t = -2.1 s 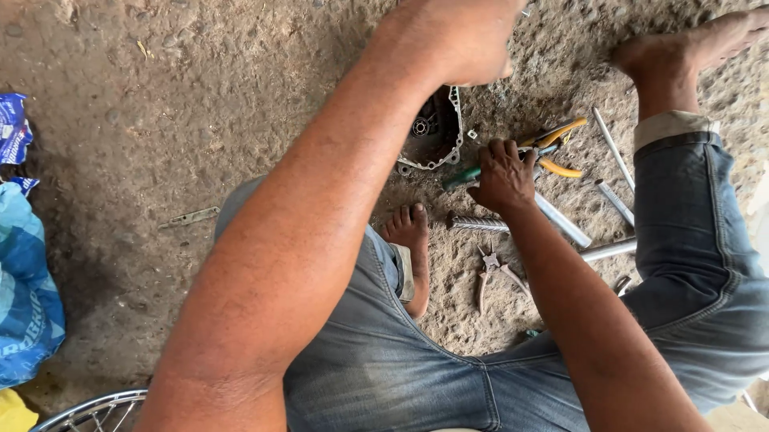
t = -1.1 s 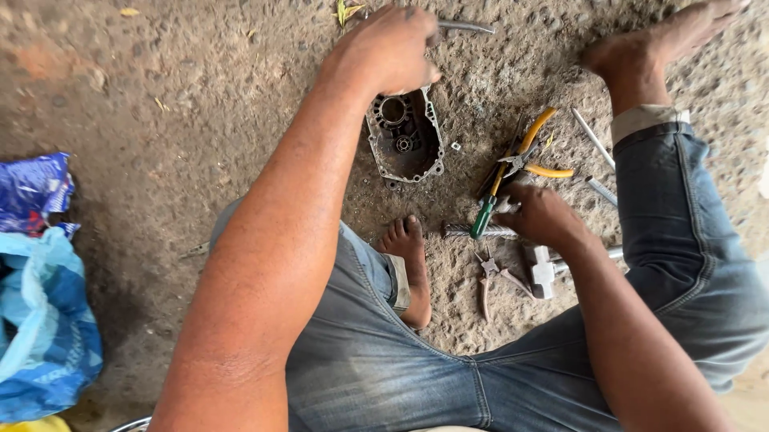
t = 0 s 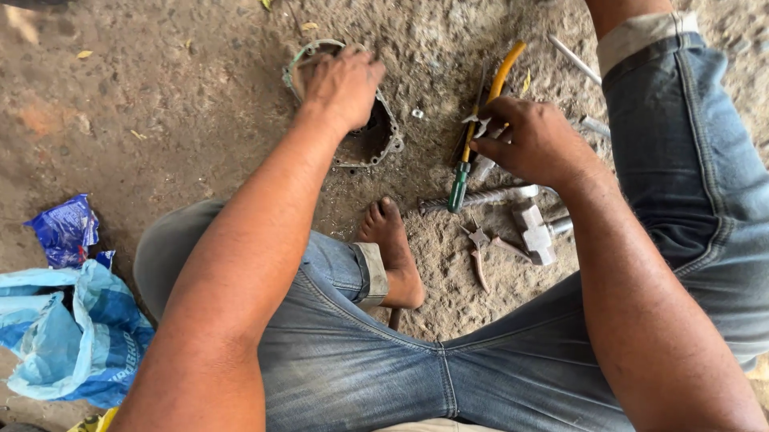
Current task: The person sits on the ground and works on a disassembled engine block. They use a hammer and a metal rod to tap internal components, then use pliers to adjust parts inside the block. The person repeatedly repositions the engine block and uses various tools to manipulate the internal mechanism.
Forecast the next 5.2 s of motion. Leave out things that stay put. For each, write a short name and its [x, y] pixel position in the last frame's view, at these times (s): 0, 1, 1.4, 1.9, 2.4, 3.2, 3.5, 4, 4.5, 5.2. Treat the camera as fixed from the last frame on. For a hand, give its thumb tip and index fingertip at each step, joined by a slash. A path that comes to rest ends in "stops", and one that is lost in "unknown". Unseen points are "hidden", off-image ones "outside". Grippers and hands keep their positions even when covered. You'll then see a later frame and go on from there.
grey metal engine block casing: [354, 120] [343, 114] [341, 105] [336, 108] [333, 113] [407, 125] [411, 154] [452, 112] [438, 103] [434, 144]
left hand: [352, 89]/[376, 63] [328, 71]/[321, 82] [309, 82]/[310, 65] [287, 104]/[289, 82] [295, 119]/[267, 78] [402, 114]/[388, 103] [400, 141]/[398, 81] [402, 115]/[384, 128] [401, 118]/[417, 151] [416, 199]/[415, 189]
right hand: [476, 139]/[482, 114] [472, 135]/[480, 115] [468, 139]/[474, 119] [464, 142]/[476, 123] [460, 148]/[469, 130] [440, 122]/[438, 115] [422, 127]/[419, 121] [486, 84]/[479, 103] [462, 119]/[445, 136] [442, 132]/[464, 133]

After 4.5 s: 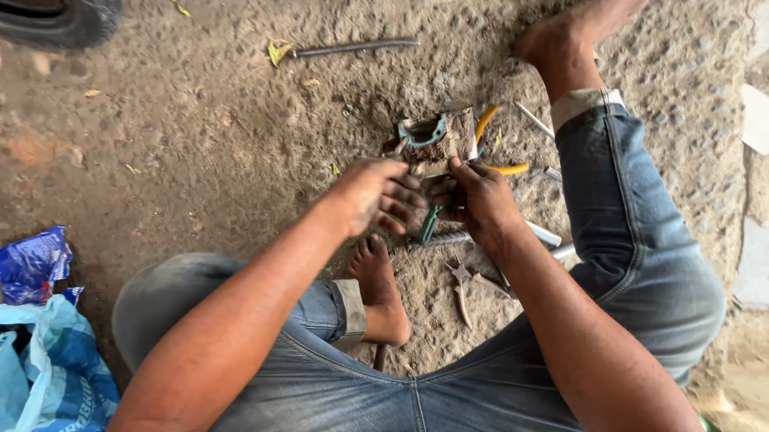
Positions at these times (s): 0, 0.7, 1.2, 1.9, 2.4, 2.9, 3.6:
grey metal engine block casing: [435, 146] [431, 183] [436, 90] [398, 113] [380, 96] [298, 86] [292, 125]
left hand: [404, 156]/[417, 185] [414, 230]/[413, 222] [412, 185]/[402, 149] [393, 212]/[367, 181] [353, 118]/[360, 125] [299, 110]/[304, 112] [292, 179]/[285, 178]
right hand: [456, 160]/[441, 174] [439, 171]/[457, 174] [479, 156]/[578, 63] [436, 174]/[450, 161] [455, 146]/[460, 145] [450, 154]/[457, 151] [439, 169]/[451, 170]

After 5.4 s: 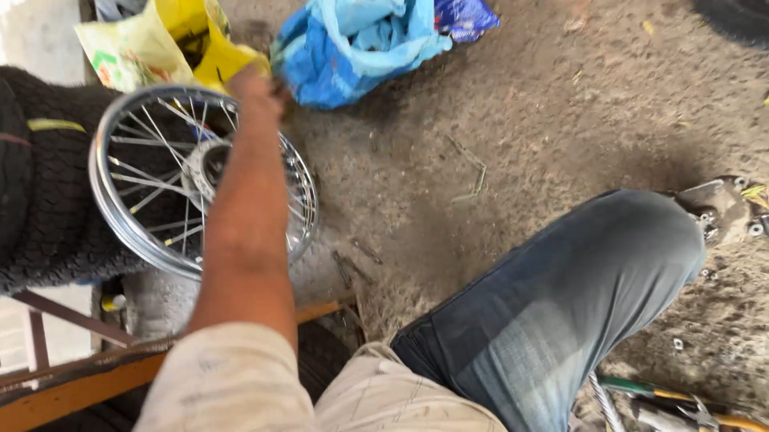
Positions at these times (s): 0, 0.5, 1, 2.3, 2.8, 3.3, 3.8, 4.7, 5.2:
grey metal engine block casing: [719, 210] [719, 210] [719, 210] [691, 208] [677, 212] [683, 216] [689, 211] [706, 227] [749, 270]
left hand: [290, 65]/[294, 65] [483, 71]/[481, 65] outside [681, 198]/[713, 158] [677, 182]/[710, 159] [686, 188]/[710, 166] [717, 168]/[714, 150] [759, 190]/[716, 169] outside/[760, 221]

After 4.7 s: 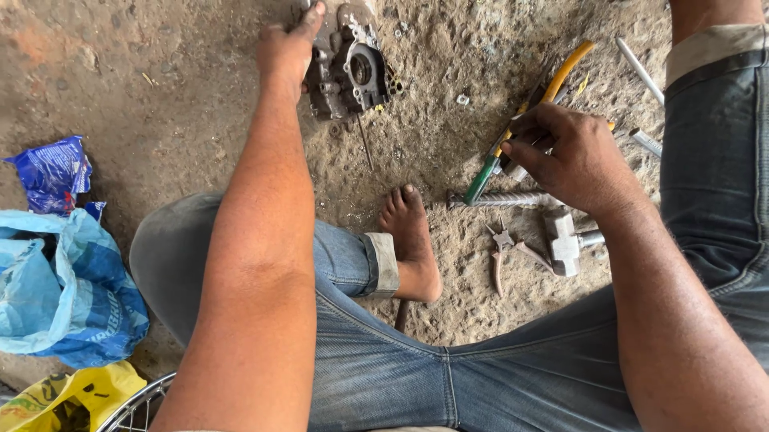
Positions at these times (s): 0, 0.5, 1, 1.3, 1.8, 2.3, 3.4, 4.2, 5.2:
grey metal engine block casing: [348, 66] [395, 48] [387, 45] [395, 37] [448, 36] [441, 38] [482, 64] [470, 58] [469, 61]
green-handled screwdriver with yellow shaft: [493, 161] [493, 161] [493, 161] [493, 161] [493, 161] [493, 161] [493, 161] [493, 161] [514, 154]
left hand: [319, 13]/[300, 32] [367, 14]/[354, 17] [358, 9]/[348, 17] [364, 17]/[354, 32] [406, 15]/[401, 13] [421, 52]/[384, 42] [427, 92]/[437, 30] [400, 104]/[403, 70] [400, 90]/[403, 54]
right hand: [509, 146]/[522, 130] [507, 145]/[522, 132] [510, 140]/[521, 130] [513, 145]/[526, 139] [505, 146]/[516, 137] [503, 146]/[515, 136] [511, 137]/[522, 136] [507, 143]/[520, 139] [483, 179]/[497, 171]

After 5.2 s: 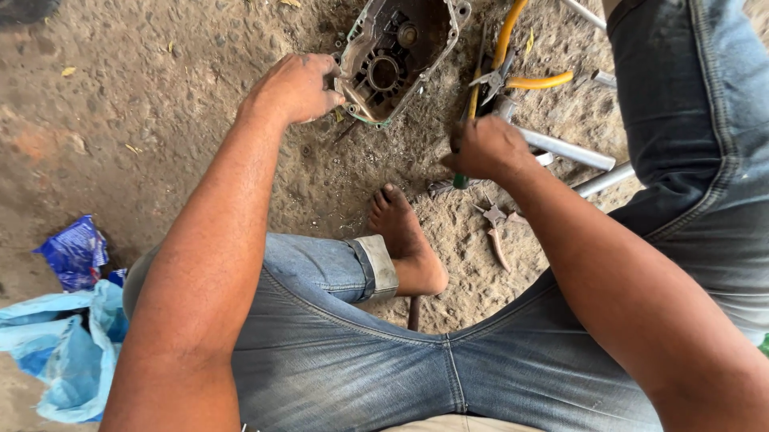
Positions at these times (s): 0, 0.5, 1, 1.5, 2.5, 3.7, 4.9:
green-handled screwdriver with yellow shaft: [469, 130] [523, 83] [440, 104] [438, 106] [407, 96] [431, 130] [428, 109]
small sledge hammer with steel handle: [550, 144] [550, 144] [550, 144] [550, 144] [550, 144] [550, 144] [527, 141]
left hand: [336, 106]/[331, 72] [338, 94]/[333, 61] [426, 160]/[433, 93] [415, 180]/[428, 104] [427, 147]/[425, 72] [430, 149]/[438, 120] [447, 115]/[452, 102]
right hand: [445, 163]/[458, 151] [527, 119]/[528, 92] [462, 129]/[476, 115] [467, 124]/[474, 116] [442, 100]/[449, 94] [513, 106]/[535, 92] [522, 147]/[525, 142]

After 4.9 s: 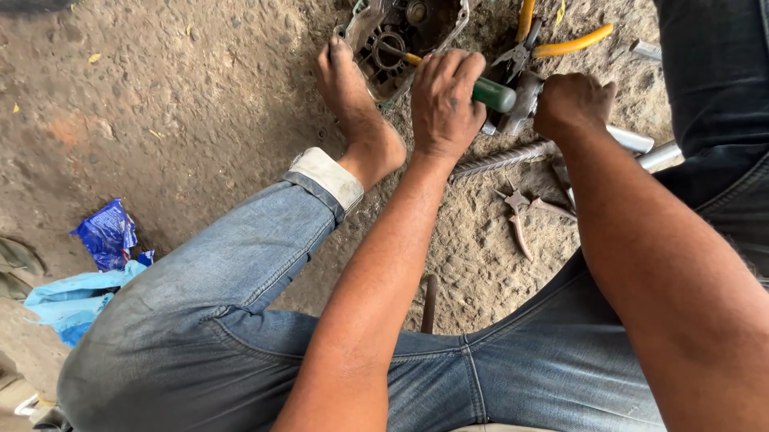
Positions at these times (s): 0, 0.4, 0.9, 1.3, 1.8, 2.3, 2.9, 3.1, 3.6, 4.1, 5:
green-handled screwdriver with yellow shaft: [451, 79] [456, 76] [458, 64] [439, 71] [458, 49] [478, 54] [471, 45] [471, 49] [461, 50] [478, 44] [462, 39]
small sledge hammer with steel handle: [559, 114] [567, 124] [591, 138] [518, 168] [572, 155] [584, 108] [594, 99] [668, 94] [621, 91] [652, 65] [607, 91]
left hand: [471, 85]/[477, 71] [471, 82]/[480, 73] [474, 52]/[476, 59] [463, 58]/[460, 62] [475, 35]/[486, 44] [527, 44]/[511, 54] [510, 34]/[512, 37] [513, 37]/[507, 45] [506, 29]/[488, 47] [521, 32]/[517, 32] [507, 20]/[498, 23]
right hand: [553, 121]/[557, 116] [535, 128]/[550, 118] [595, 64]/[596, 79] [525, 111]/[534, 82] [545, 84]/[560, 90] [591, 62]/[594, 72] [538, 78]/[552, 87] [623, 52]/[624, 72] [578, 58]/[583, 62] [581, 73]/[590, 76] [545, 96]/[550, 98]

